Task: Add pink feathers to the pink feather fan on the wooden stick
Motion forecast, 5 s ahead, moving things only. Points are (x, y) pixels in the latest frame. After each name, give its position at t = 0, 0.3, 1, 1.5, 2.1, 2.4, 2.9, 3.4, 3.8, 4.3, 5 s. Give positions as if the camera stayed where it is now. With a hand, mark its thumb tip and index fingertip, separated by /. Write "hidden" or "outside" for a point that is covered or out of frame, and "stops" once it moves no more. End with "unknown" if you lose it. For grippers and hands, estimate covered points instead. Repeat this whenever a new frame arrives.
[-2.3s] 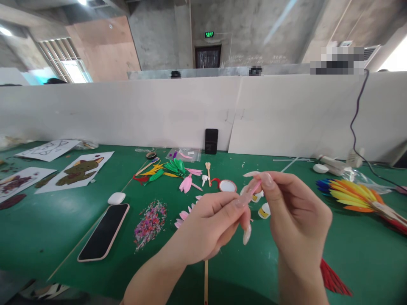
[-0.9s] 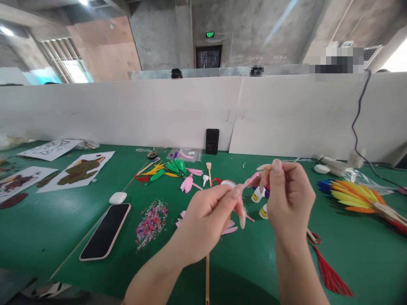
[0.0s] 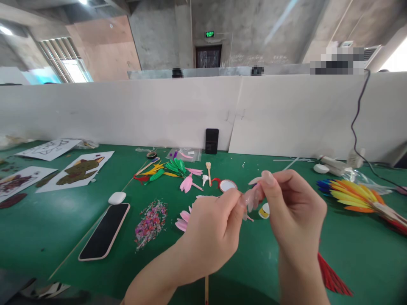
pink feather: (252, 194) (259, 191) hidden hidden hidden hidden hidden (173, 268) (144, 246) (208, 209) (225, 212)
left hand: (242, 201)/(234, 222) (245, 202)/(239, 224) (245, 203)/(242, 239) (241, 194)/(243, 228) (250, 195)/(250, 232) (250, 201)/(259, 235) (276, 245)/(291, 299) (192, 251)/(204, 261) (166, 241)/(160, 251) (211, 206)/(207, 213) (188, 225)/(194, 211)
right hand: (263, 175)/(261, 187) (270, 176)/(265, 194) (300, 171)/(288, 188) (263, 186)/(261, 192) (267, 191)/(266, 193) (271, 189)/(269, 190) (200, 191)/(201, 196) (149, 224)/(145, 223) (173, 231)/(172, 219) (201, 234)/(208, 237) (219, 207)/(221, 215)

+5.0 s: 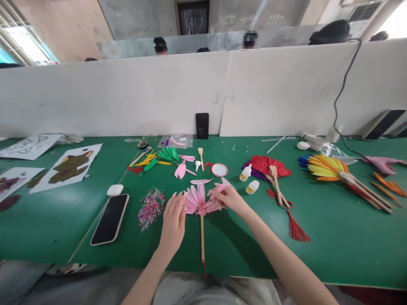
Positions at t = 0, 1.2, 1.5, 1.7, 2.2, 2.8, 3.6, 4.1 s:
left hand: (184, 209)/(188, 196) (202, 221)/(201, 205) (204, 221)/(202, 204) (203, 221)/(203, 204) (203, 222)/(203, 205) (203, 222)/(202, 205) (202, 222)/(202, 205) (194, 219)/(194, 202)
right hand: (210, 191)/(212, 197) (204, 199)/(209, 191) (211, 190)/(215, 187) (224, 183)/(224, 185) (217, 208)/(209, 197) (210, 219)/(203, 203) (210, 218)/(204, 202) (200, 230)/(196, 208)

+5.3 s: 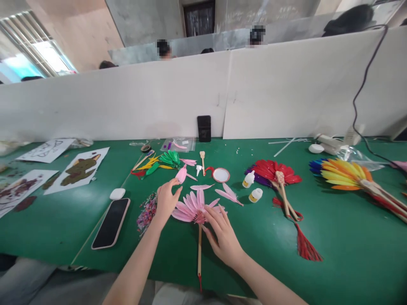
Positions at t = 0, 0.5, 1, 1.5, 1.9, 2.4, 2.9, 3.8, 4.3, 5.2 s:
pink feather: (201, 187) (201, 187) (200, 187) (195, 182) (193, 190) (206, 203) (217, 213) (211, 214) stops
left hand: (181, 189)/(181, 180) (189, 181)/(191, 179) (195, 190)/(195, 188) (187, 179)/(186, 181) (199, 189)/(196, 192) (204, 203)/(204, 205) (183, 197)/(186, 197) (193, 216)/(192, 205) (200, 215)/(200, 203) (199, 215)/(199, 201)
right hand: (207, 229)/(201, 213) (215, 225)/(207, 215) (223, 214)/(218, 205) (222, 210)/(221, 201) (201, 210)/(204, 211) (202, 208)/(205, 207) (219, 207)/(223, 211) (217, 209)/(220, 207) (224, 205)/(228, 201) (219, 208)/(220, 209)

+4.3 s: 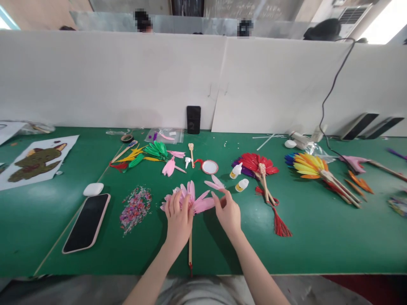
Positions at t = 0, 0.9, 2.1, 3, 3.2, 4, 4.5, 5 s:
bunch of pink feathers: (169, 167) (169, 167) (169, 167) (169, 167) (169, 167) (169, 167) (180, 165) (202, 170)
left hand: (190, 207)/(190, 196) (189, 207)/(189, 194) (188, 207)/(190, 195) (175, 205)/(176, 195) (176, 204)/(176, 195) (170, 171)/(163, 164) (179, 170)/(177, 175) (203, 175)/(191, 184)
right hand: (215, 196)/(217, 192) (209, 199)/(210, 200) (213, 196)/(214, 194) (189, 230)/(187, 209) (189, 230)/(187, 209) (201, 224)/(196, 208) (217, 198)/(212, 196) (206, 163)/(211, 177)

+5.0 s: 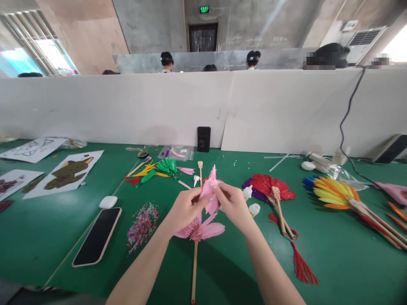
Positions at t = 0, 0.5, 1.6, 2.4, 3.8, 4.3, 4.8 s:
bunch of pink feathers: (210, 191) (185, 187) (182, 175) stops
pink feather: hidden (228, 215) (225, 203) (207, 225) (197, 210) (201, 208) (214, 217)
left hand: (210, 198)/(198, 206) (185, 181)/(171, 196) (195, 183)/(197, 193) (219, 216)/(204, 217) (200, 188)/(187, 200) (201, 189)/(189, 200) (209, 197)/(201, 207)
right hand: (213, 186)/(218, 200) (215, 196)/(233, 209) (219, 195)/(237, 209) (210, 197)/(216, 210) (220, 183)/(219, 187) (213, 183)/(214, 198) (203, 210)/(208, 223)

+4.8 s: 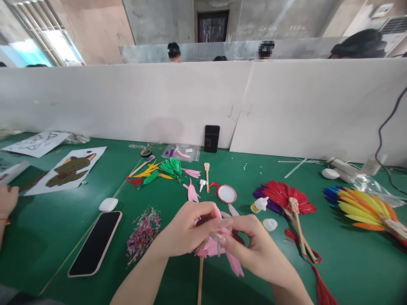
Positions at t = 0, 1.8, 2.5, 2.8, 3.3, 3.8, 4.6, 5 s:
pink feather: (231, 250) (251, 268) (284, 256) (277, 247) (258, 247) (225, 221) (224, 239) (230, 230)
pink feather: hidden (226, 264) (177, 249) (192, 194) hidden hidden hidden hidden
left hand: (224, 222)/(213, 233) (224, 229)/(209, 229) (204, 223)/(183, 224) (195, 189)/(190, 197) (211, 198)/(216, 209) (218, 202)/(210, 216) (215, 206)/(209, 221) (201, 229)/(198, 242)
right hand: (216, 239)/(221, 254) (237, 248)/(251, 267) (272, 255)/(285, 265) (268, 244)/(284, 265) (248, 238)/(260, 260) (217, 231)/(219, 230) (233, 215)/(234, 232) (238, 229)/(249, 247)

